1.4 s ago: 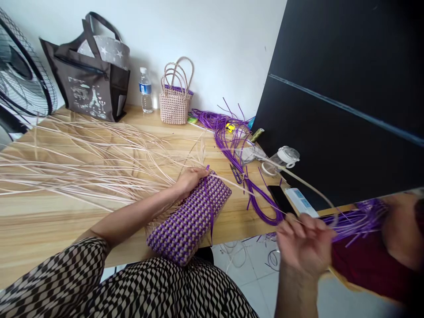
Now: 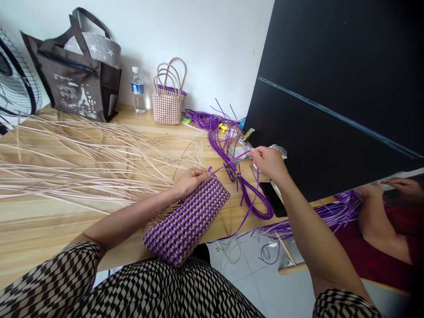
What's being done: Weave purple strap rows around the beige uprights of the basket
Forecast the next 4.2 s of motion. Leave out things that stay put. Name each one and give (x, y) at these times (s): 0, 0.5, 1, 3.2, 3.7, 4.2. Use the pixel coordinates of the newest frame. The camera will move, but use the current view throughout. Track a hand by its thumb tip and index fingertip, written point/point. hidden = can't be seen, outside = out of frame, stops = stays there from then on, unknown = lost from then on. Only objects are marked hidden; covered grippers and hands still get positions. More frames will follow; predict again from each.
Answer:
purple weaving strap: (248, 153) (238, 213) stops
long beige upright strand: (244, 192) (227, 187) (228, 188) (142, 117) hidden hidden
right hand: (254, 150)/(254, 159) (222, 186)/(224, 193) (223, 190)/(227, 192) (200, 141)/(191, 132) (210, 187)/(210, 190) (213, 181)/(212, 190)

